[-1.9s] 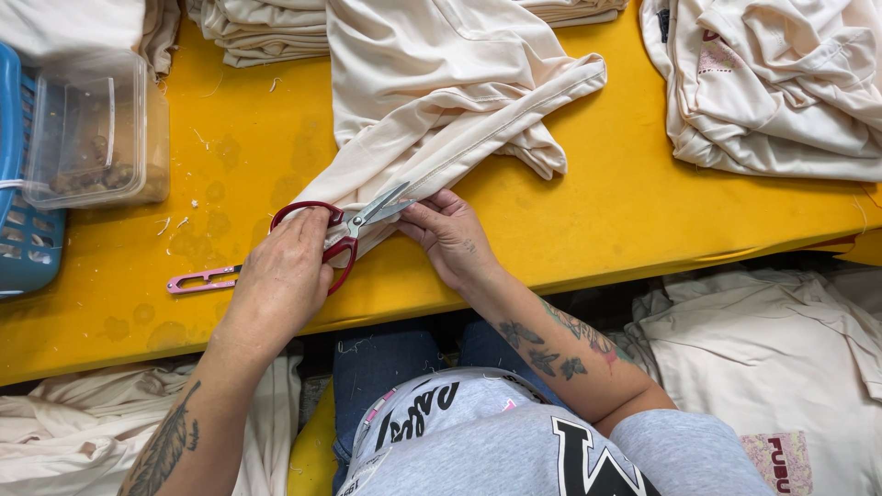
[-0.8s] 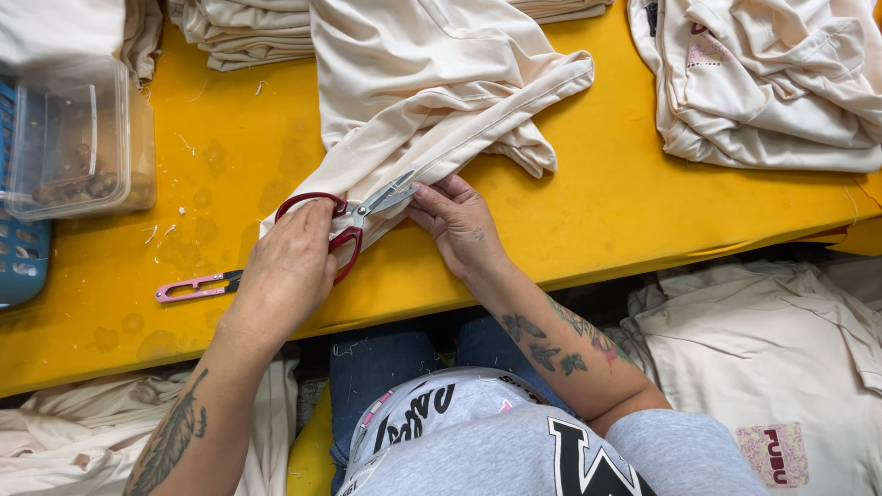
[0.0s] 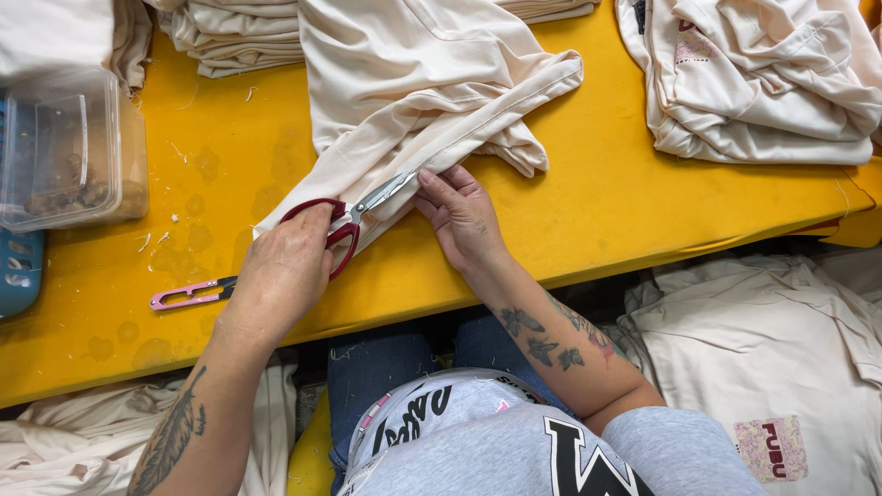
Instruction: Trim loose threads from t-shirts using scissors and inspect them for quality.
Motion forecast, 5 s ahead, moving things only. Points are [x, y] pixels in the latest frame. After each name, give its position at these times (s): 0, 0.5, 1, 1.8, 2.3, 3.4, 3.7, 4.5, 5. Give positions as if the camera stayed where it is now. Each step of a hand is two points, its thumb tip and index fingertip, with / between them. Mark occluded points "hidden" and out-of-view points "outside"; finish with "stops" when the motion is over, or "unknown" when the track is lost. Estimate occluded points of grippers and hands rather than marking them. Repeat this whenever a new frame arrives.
red-handled scissors: [347, 216] [363, 203] [361, 204] [364, 190] [281, 304] [263, 326] [203, 271] [341, 324] [341, 348]
cream t-shirt: [418, 101] [416, 99] [420, 96] [424, 90] [395, 128] [375, 104] [464, 107] [480, 109] [479, 120]
left hand: [318, 251]/[329, 214] [332, 238]/[342, 195] [330, 236]/[339, 210] [370, 211]/[356, 188] [282, 323]/[280, 301] [291, 345]/[289, 325] [237, 284]/[220, 264] [317, 331]/[323, 316] [329, 346]/[331, 335]
right hand: [422, 172]/[425, 160] [418, 181]/[422, 167] [421, 173]/[424, 158] [439, 156]/[438, 151] [538, 140]/[567, 91] [536, 32]/[543, 12] outside [699, 37]/[729, 4] [727, 13]/[723, 11]

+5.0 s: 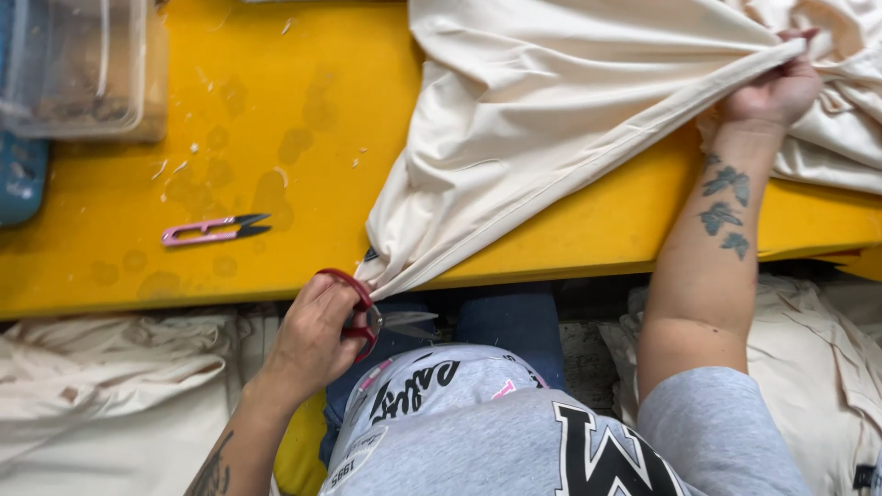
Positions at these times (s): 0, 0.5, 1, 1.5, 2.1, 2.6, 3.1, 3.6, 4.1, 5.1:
red-handled scissors: [369, 318] [355, 313] [158, 234] [355, 182] [501, 45] [346, 75] [437, 26] [450, 201] stops
cream t-shirt: [537, 103] [536, 106] [467, 131] [366, 83] [378, 48] [382, 55] [346, 66] [362, 60] [370, 52] [343, 76]
left hand: [354, 314]/[359, 304] [346, 324]/[357, 302] [209, 218]/[174, 207] [377, 207]/[355, 170] [495, 75]/[482, 37] [339, 101]/[325, 75] [429, 67]/[425, 43] [492, 101]/[478, 79] [461, 57]/[460, 52] [390, 109]/[379, 82]
right hand: [803, 32]/[801, 29] [794, 48]/[820, 34] outside [587, 163]/[597, 110] [598, 100]/[605, 95] outside [501, 61]/[537, 21] [567, 96]/[564, 99] [589, 133]/[600, 119] [592, 78]/[581, 72]

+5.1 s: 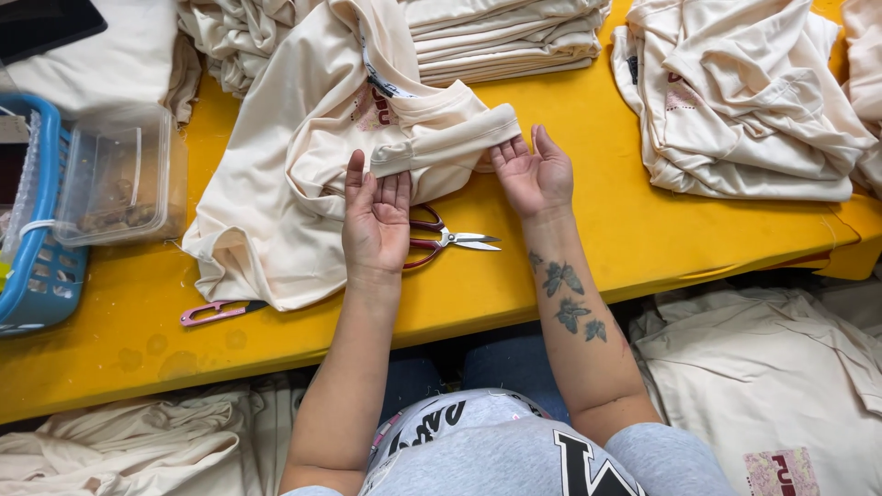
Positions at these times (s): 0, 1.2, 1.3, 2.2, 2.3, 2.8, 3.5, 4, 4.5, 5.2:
left hand: [371, 172]/[360, 153] [376, 191]/[379, 160] [375, 194]/[380, 164] [395, 182]/[384, 166] [397, 176]/[394, 175] [394, 172]/[395, 176] [389, 177]/[392, 172] [398, 166]/[399, 171] [401, 170]/[402, 169] [397, 180]/[386, 156]
right hand: [539, 125]/[531, 122] [429, 165]/[430, 166] [435, 158]/[438, 161] [409, 179]/[442, 141] [406, 186]/[441, 139] [413, 189]/[444, 136] [413, 187]/[436, 145] [412, 189]/[433, 139] [417, 189]/[435, 141] [411, 192]/[438, 159]

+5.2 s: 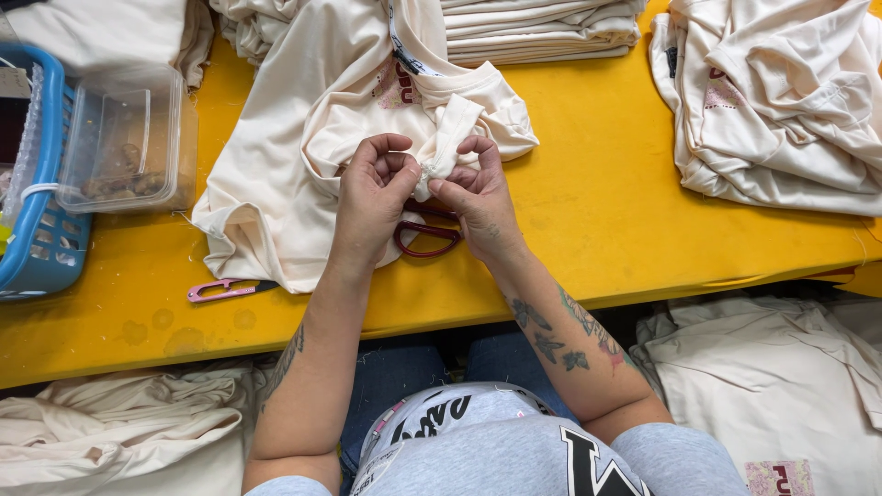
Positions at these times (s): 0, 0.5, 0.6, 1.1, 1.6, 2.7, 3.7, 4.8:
cream t-shirt: [346, 131] [342, 135] [328, 137] [283, 170] [283, 170] [283, 170] [356, 101] [372, 96]
pink thread snips: [230, 289] [230, 289] [230, 289] [234, 294] [170, 343] [139, 339] stops
left hand: [416, 170]/[407, 143] [364, 161]/[349, 147] [309, 184]/[325, 187] [197, 309]/[186, 294] [156, 357]/[146, 347] outside [407, 160]/[384, 82] [440, 148]/[423, 115]
right hand: [430, 183]/[461, 150] [441, 174]/[462, 144] [423, 179]/[440, 135] [157, 285]/[140, 260] outside/[4, 320] [122, 358]/[122, 351] [441, 150]/[441, 124] [456, 149]/[446, 144]

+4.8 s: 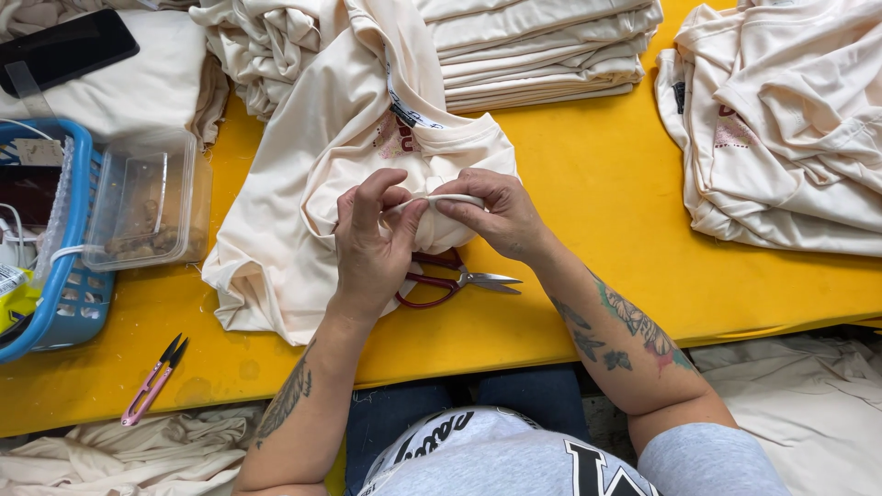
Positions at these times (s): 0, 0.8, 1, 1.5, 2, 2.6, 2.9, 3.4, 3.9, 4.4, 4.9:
cream t-shirt: [356, 158] [331, 181] [344, 183] [376, 189] [375, 216] [383, 232] [384, 236] [414, 215] [417, 206] [422, 211] [411, 212]
left hand: [421, 206]/[401, 178] [430, 230]/[433, 233] [394, 198]/[410, 190] [342, 176]/[343, 169] [297, 160]/[292, 136] [401, 203]/[400, 201] [429, 206]/[395, 176] [333, 201]/[337, 176] [344, 221]/[333, 204] [358, 225]/[349, 206] [432, 283]/[442, 270]
right hand: [441, 203]/[431, 198] [441, 215]/[439, 213] [623, 224]/[611, 223] [342, 23]/outside [520, 178]/[516, 162] [404, 179]/[415, 179] [417, 183]/[417, 180] [486, 180]/[484, 188] [523, 166]/[511, 173] [491, 225]/[477, 239] [438, 184]/[441, 181]

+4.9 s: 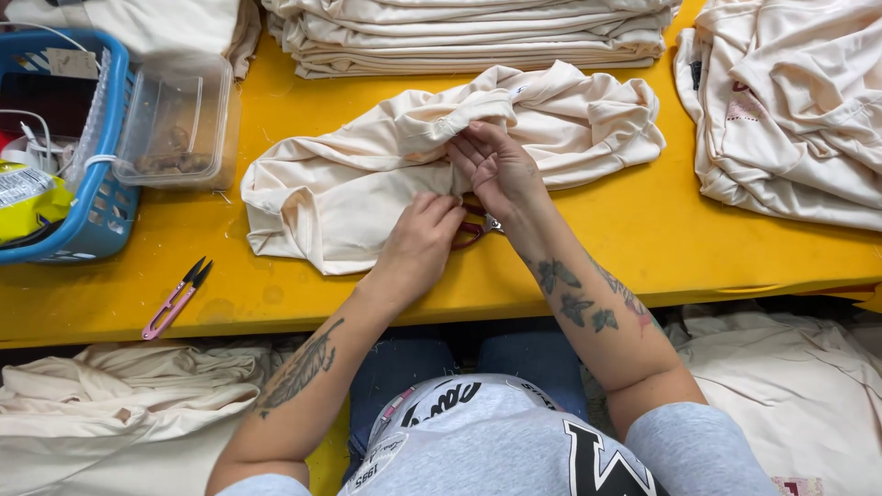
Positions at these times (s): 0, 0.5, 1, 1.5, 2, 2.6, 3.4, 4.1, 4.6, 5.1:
red-handled scissors: [477, 225] [487, 282] [339, 165] [346, 161] [364, 160] [360, 165] [359, 170] [373, 181] stops
cream t-shirt: [441, 154] [449, 151] [456, 144] stops
left hand: [457, 224]/[468, 211] [474, 270]/[482, 260] [329, 156]/[314, 133] [344, 155]/[321, 129] [363, 159]/[345, 132] [362, 169]/[342, 154] [351, 177]/[338, 172] [354, 201]/[355, 182] [353, 199]/[356, 180] [353, 213]/[349, 191]
right hand: [471, 126]/[474, 124] [463, 109]/[468, 117] [452, 138]/[453, 134] [450, 140]/[452, 131] [441, 146]/[458, 133] [439, 152]/[451, 139] [440, 150]/[449, 149] [449, 148]/[457, 142] [438, 157]/[457, 143] [433, 160]/[454, 143]

